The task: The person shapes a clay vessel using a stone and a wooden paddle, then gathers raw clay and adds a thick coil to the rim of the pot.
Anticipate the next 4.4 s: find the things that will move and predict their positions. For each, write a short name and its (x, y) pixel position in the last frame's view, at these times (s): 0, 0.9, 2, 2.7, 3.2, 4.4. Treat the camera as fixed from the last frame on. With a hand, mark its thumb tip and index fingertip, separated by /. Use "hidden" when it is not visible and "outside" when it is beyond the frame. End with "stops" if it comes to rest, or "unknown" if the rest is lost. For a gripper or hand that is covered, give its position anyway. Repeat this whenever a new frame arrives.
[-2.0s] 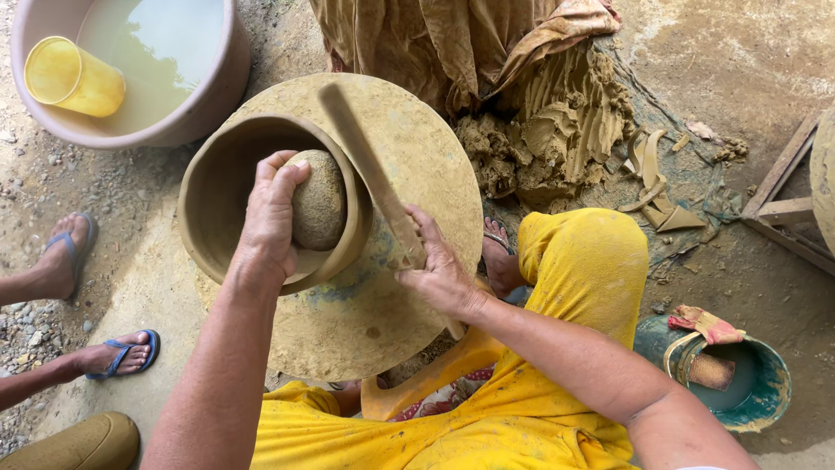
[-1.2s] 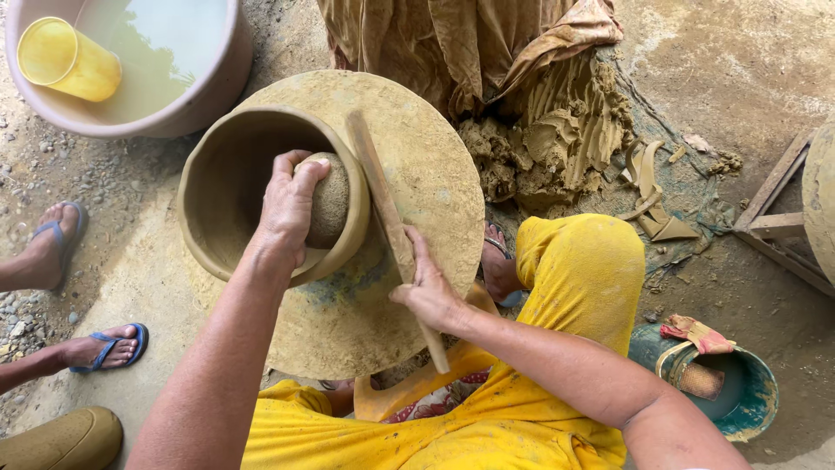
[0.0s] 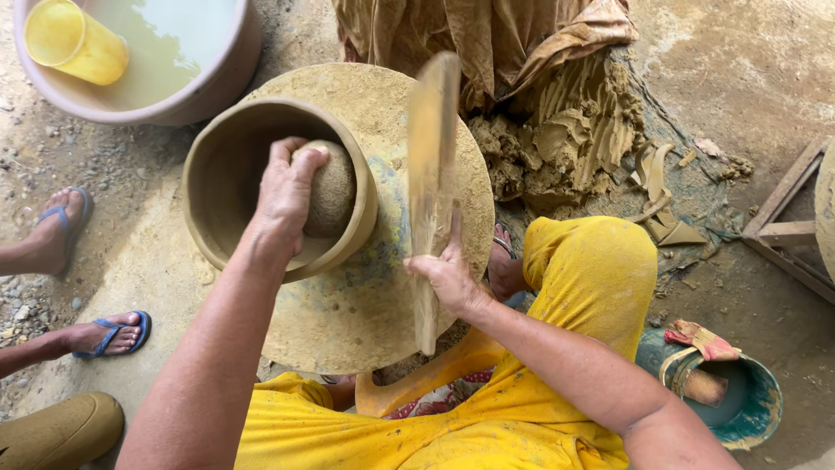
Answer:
round stone: (326, 189) (330, 196) (176, 306) (205, 307) (144, 325) hidden
wooden paddle: (429, 196) (405, 228) (392, 234) (406, 243) (409, 221) outside
open clay pot: (278, 189) (282, 192) (286, 208) stops
left hand: (321, 150)/(314, 142) (329, 155)/(324, 148) (56, 325)/(146, 254) (150, 355)/(120, 285) (95, 373)/(78, 312) (529, 269)/(465, 180)
right hand: (406, 270)/(441, 200) (402, 281)/(422, 209) (387, 288)/(410, 220) (410, 293)/(430, 224) (406, 293)/(431, 224) (773, 293)/outside

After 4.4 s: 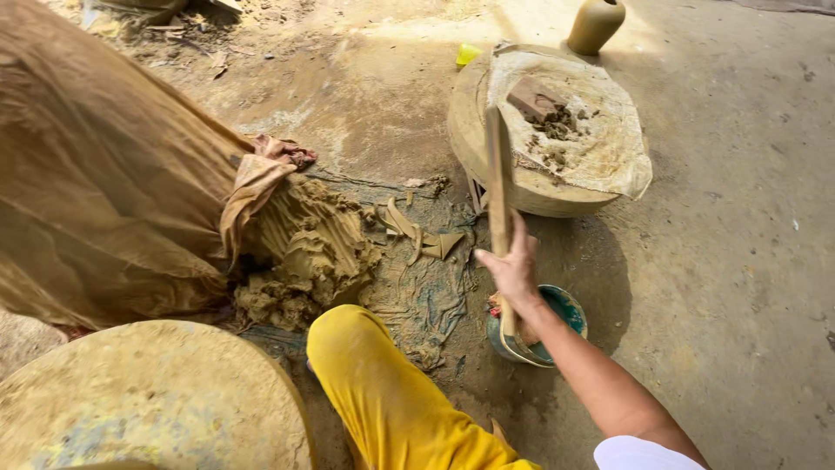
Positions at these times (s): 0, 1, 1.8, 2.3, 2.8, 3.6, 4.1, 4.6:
round stone: hidden (397, 434) (449, 364) (480, 399) hidden hidden hidden hidden
wooden paddle: (501, 215) (594, 201) stops
left hand: outside/(73, 433) (410, 431)/(314, 375) outside outside outside outside outside outside
right hand: (475, 253)/(501, 210) (486, 427)/(442, 326) (435, 377)/(449, 346) (485, 416)/(474, 394) (252, 369)/(233, 365) outside outside outside

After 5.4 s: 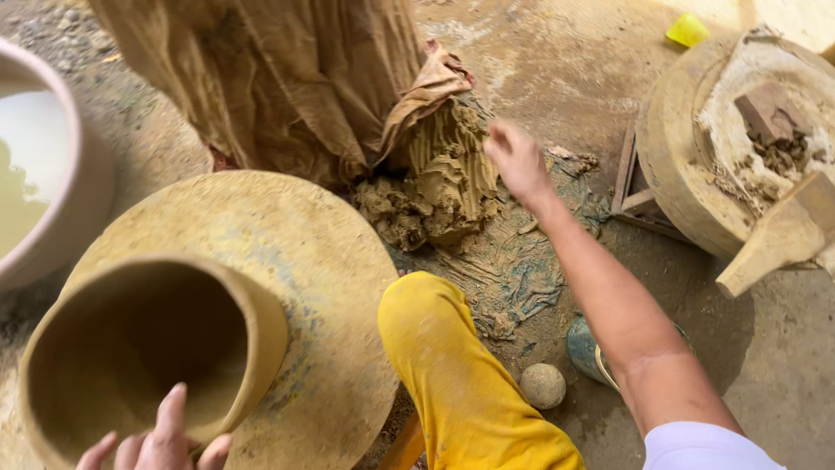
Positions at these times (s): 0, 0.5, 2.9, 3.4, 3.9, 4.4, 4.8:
lump of raw clay: hidden hidden (466, 227) (521, 220) (364, 230) (351, 240) (368, 238)
left hand: (224, 432)/(169, 390) (345, 379)/(316, 364) unknown
right hand: (485, 149)/(489, 132) (453, 218)/(450, 202) (464, 223)/(456, 220) (523, 228)/(524, 220) (441, 228)/(463, 185) (457, 228)/(451, 211) (460, 245)/(459, 241)

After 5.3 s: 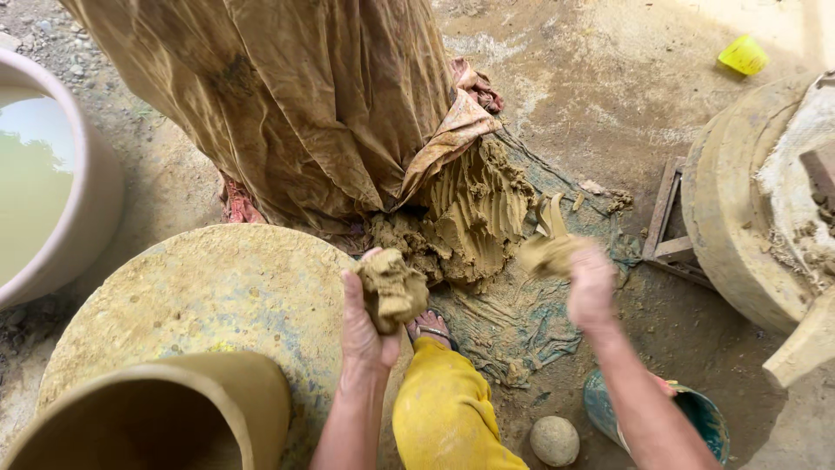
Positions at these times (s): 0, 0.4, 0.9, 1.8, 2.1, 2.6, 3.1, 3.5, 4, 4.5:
lump of raw clay: (391, 290) (429, 255) (380, 301) (376, 319) (385, 317) (443, 369) outside outside outside outside
left hand: (343, 281)/(375, 253) (384, 251)/(408, 218) (331, 291)/(366, 267) (319, 321)/(364, 269) (328, 316)/(368, 266) (384, 372)/(404, 297) outside/(364, 429) outside outside/(337, 432) outside/(396, 452)
right hand: (573, 250)/(560, 248) (484, 279)/(453, 241) (458, 252)/(448, 216) (469, 283)/(471, 281) (493, 295)/(487, 295) (487, 457)/(490, 398) outside/(431, 462) outside/(419, 457) outside outside

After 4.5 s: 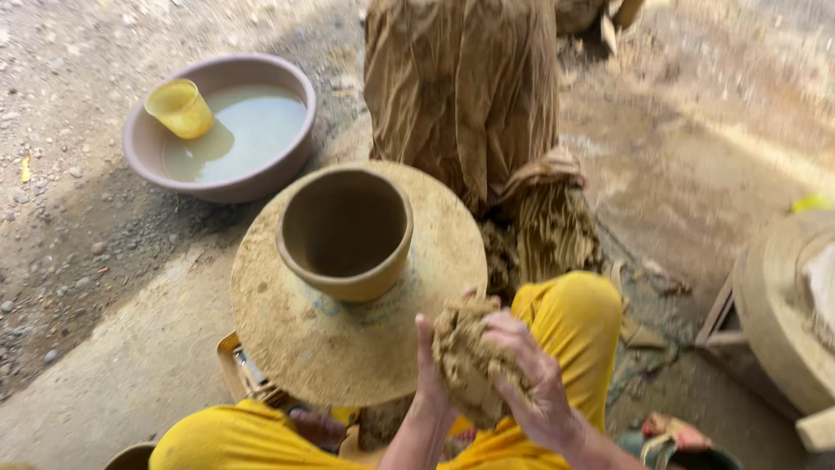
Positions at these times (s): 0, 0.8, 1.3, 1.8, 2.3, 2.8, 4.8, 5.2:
lump of raw clay: (472, 355) (462, 354) (449, 369) (470, 342) (486, 350) (454, 366) (448, 344) (445, 331)
left hand: (417, 313)/(469, 285) (470, 372)/(417, 292) (425, 340)/(426, 312) (407, 321)/(453, 306) (413, 355)/(446, 286) (455, 360)/(422, 322) (501, 340)/(457, 280) (476, 362)/(455, 322)
right hand: (507, 359)/(492, 333) (458, 395)/(456, 354) (453, 399)/(457, 363) (482, 340)/(490, 307) (481, 415)/(492, 317) (449, 387)/(472, 339) (442, 402)/(443, 311) (443, 400)/(491, 307)

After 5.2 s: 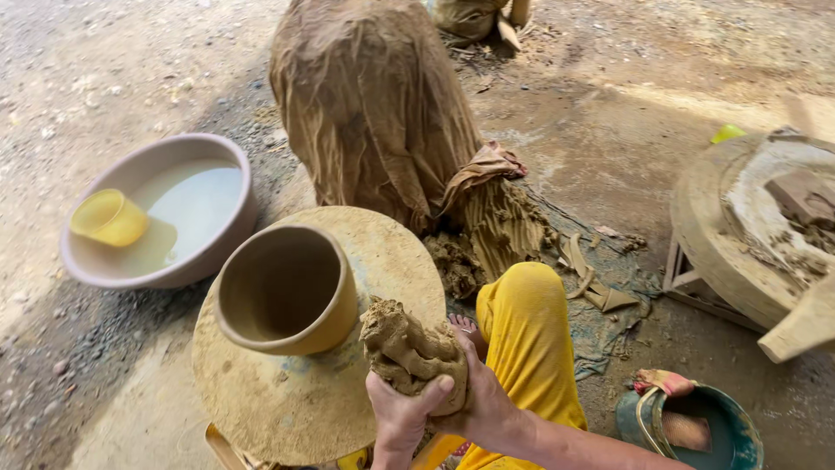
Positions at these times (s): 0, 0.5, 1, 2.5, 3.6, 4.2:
lump of raw clay: (412, 355) (421, 322) (430, 339) (465, 349) (463, 299) (417, 337)
left hand: (447, 379)/(421, 343) (457, 369)/(389, 303) (460, 364)/(398, 307) (490, 407)/(464, 343) (487, 404)/(397, 322) (436, 425)/(396, 290)
right hand: (426, 426)/(453, 319) (428, 402)/(432, 340) (438, 418)/(425, 345) (447, 347)/(424, 278) (465, 320)/(460, 223) (412, 336)/(379, 244)

